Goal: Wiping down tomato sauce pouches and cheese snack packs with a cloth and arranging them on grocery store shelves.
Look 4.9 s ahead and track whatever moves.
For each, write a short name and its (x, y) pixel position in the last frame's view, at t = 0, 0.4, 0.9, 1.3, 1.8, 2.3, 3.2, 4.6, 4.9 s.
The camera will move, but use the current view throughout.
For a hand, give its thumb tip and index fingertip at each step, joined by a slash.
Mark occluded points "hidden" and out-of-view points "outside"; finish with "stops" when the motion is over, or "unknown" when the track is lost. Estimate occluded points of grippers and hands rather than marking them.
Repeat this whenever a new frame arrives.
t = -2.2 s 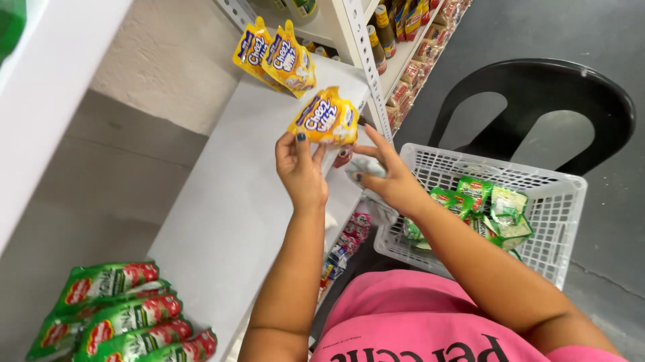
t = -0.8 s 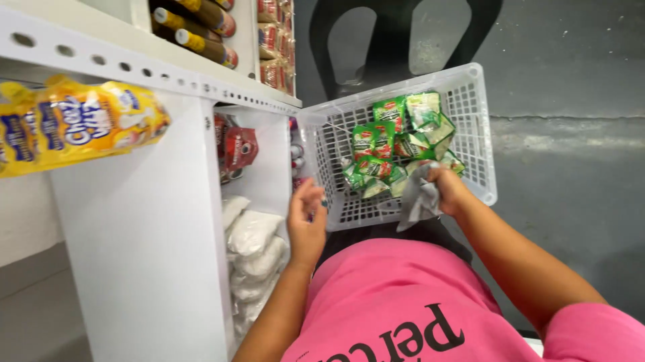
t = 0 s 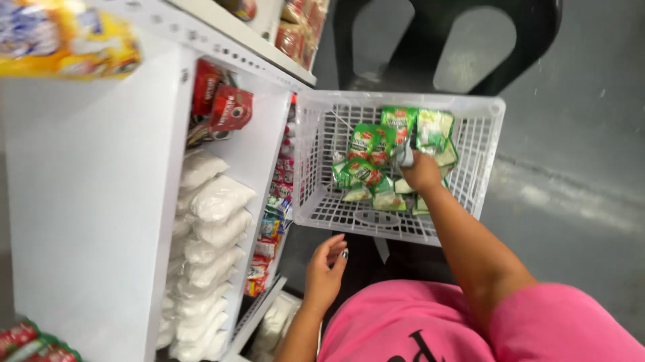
light gray cloth: (403, 157) (410, 180) (371, 282) (359, 284) (395, 275) (422, 281) outside (293, 340) (186, 330)
green tomato sauce pouch: (397, 207) (401, 226) (374, 272) (344, 253) (370, 282) (371, 297) (321, 238) (220, 327) (120, 314)
left hand: (345, 257)/(342, 238) (369, 207)/(390, 186) (327, 244)/(370, 227) (338, 270)/(348, 243) (337, 340)/(369, 297) outside/(369, 334) (282, 278)/(338, 221) outside (109, 351)/(105, 327)
right hand: (402, 167)/(405, 158) (393, 218)/(400, 193) (384, 306)/(356, 276) (372, 297)/(349, 283) (394, 277)/(396, 239) (397, 284)/(394, 258) outside (288, 342)/(253, 316) (161, 324)/(129, 304)

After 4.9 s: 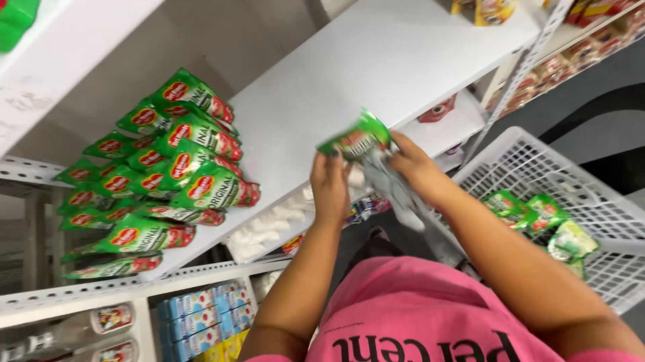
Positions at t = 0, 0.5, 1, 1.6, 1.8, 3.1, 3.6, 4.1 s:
light gray cloth: (391, 186) (303, 129) (303, 112) (540, 208) (491, 210) outside (627, 235) outside
green tomato sauce pouch: (357, 140) (270, 72) (264, 65) (270, 71) stops
green tomato sauce pouch: (497, 218) (497, 218) (497, 218) (497, 218) (504, 216) (580, 204) (613, 185) (603, 197)
left hand: (335, 154)/(331, 141) (257, 74)/(245, 70) (250, 79)/(239, 74) (497, 203)/(501, 178) (525, 253)/(549, 238) (607, 221)/(620, 202) (614, 178)/(630, 166) (626, 182)/(610, 149)
right hand: (387, 166)/(377, 137) (293, 101)/(298, 68) (305, 98)/(301, 76) (532, 217)/(546, 196) (489, 221)/(501, 205) (641, 232)/outside (616, 263)/(622, 225) (631, 236)/(643, 217)

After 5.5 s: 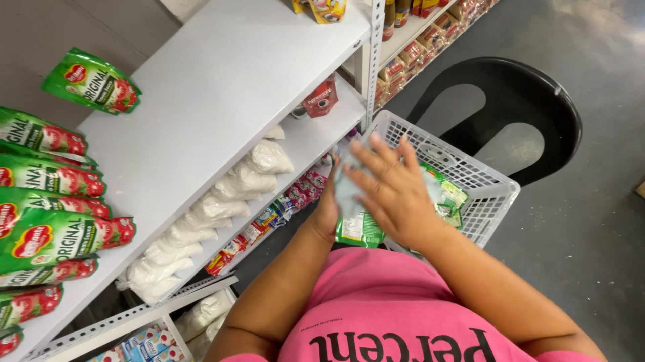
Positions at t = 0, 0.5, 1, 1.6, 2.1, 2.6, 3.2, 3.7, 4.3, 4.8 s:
light gray cloth: (355, 186) (319, 203) (175, 158) (123, 128) (342, 192) (405, 192) (441, 201) (401, 193) (436, 200) (395, 168)
green tomato sauce pouch: (359, 221) (277, 176) (175, 151) (120, 128) (104, 107) stops
green tomato sauce pouch: (417, 190) (417, 190) (417, 190) (417, 190) (417, 190) (417, 190) (417, 190) (400, 167) (403, 155) (385, 203)
left hand: (326, 157)/(371, 145) (222, 158)/(231, 133) (106, 150)/(101, 144) (63, 126)/(51, 126) (245, 186)/(221, 162) (365, 220)/(374, 207) (370, 208)/(378, 194) (365, 217)/(372, 206) (378, 159)/(398, 156) (370, 155)/(399, 158)
right hand: (353, 197)/(341, 166) (322, 182)/(288, 151) (168, 144)/(163, 132) (117, 109)/(111, 100) (355, 181)/(361, 176) (412, 192)/(418, 193) (441, 198)/(448, 199) (399, 187)/(406, 189) (433, 197)/(433, 176) (389, 204)/(380, 178)

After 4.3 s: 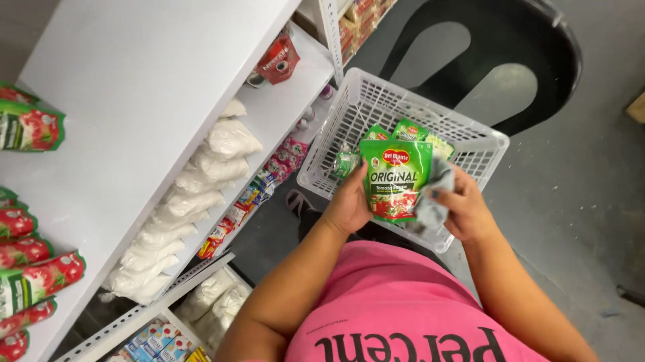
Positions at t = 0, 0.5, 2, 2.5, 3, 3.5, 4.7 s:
light gray cloth: (434, 199) (386, 190) (405, 236) (389, 298) (370, 222) (369, 219) (123, 183)
green tomato sauce pouch: (394, 180) (378, 285) (360, 240) (344, 235) (361, 266) (355, 289) (55, 154)
left hand: (363, 162)/(387, 153) (353, 168)/(388, 166) (315, 174)/(349, 166) (317, 197)/(375, 167) (331, 206)/(381, 189) (338, 211)/(386, 213) (60, 180)/outside
right hand: (430, 197)/(429, 170) (382, 234)/(368, 203) (404, 210)/(410, 200) (384, 292)/(380, 293) (370, 255)/(350, 208) (393, 240)/(364, 231) (84, 160)/(73, 130)

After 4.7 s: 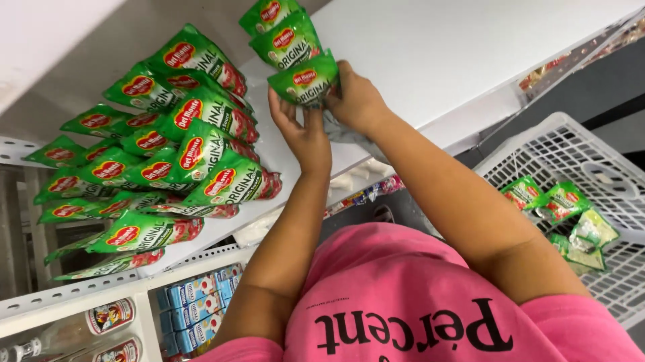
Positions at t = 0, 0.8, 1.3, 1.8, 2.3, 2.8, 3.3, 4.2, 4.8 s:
light gray cloth: (348, 133) (355, 128) (581, 190) (525, 212) (521, 216) outside outside outside outside
green tomato sauce pouch: (307, 85) (306, 76) (292, 80) stops
green tomato sauce pouch: hidden hidden hidden (533, 197) (530, 208) outside outside outside outside
left hand: (318, 110)/(275, 88) (319, 105)/(272, 87) (449, 159)/(418, 122) (509, 229)/(517, 204) (493, 241)/(486, 212) (626, 224)/(636, 199) (616, 213)/(619, 174) (642, 213)/(636, 177) (591, 233)/outside
right hand: (332, 100)/(338, 71) (336, 92)/(344, 51) outside/(608, 158) (513, 228)/(525, 193) (519, 224)/(504, 215) outside (629, 308)/(628, 269) outside outside

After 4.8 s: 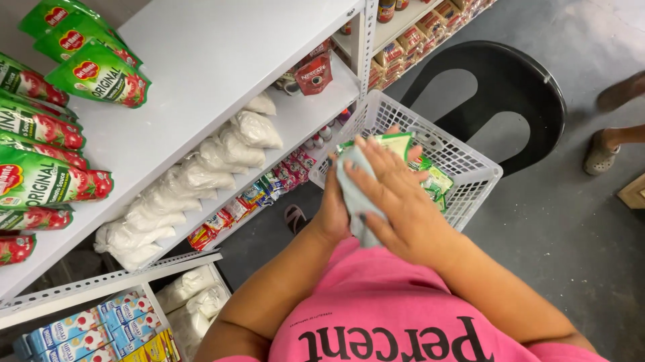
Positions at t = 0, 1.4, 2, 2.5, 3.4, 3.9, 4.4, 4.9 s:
light gray cloth: (357, 191) (326, 212) (176, 120) (161, 113) (429, 208) (415, 192) (466, 169) (434, 169)
green tomato sauce pouch: (388, 156) (299, 166) (147, 108) (137, 94) stops
green tomato sauce pouch: hidden hidden hidden hidden (414, 204) (413, 188) (432, 181) (419, 147)
left hand: (333, 153)/(381, 131) (282, 156)/(263, 123) (134, 125)/(116, 118) (119, 104)/(95, 94) (367, 203)/(382, 191) (388, 199)/(393, 176) (418, 160)/(432, 160) (406, 139)/(427, 139)
right hand: (364, 213)/(344, 163) (314, 215)/(315, 169) (166, 108)/(162, 89) (150, 93)/(150, 73) (433, 224)/(433, 203) (425, 196)/(414, 190) (459, 176)/(469, 156) (413, 198)/(418, 158)

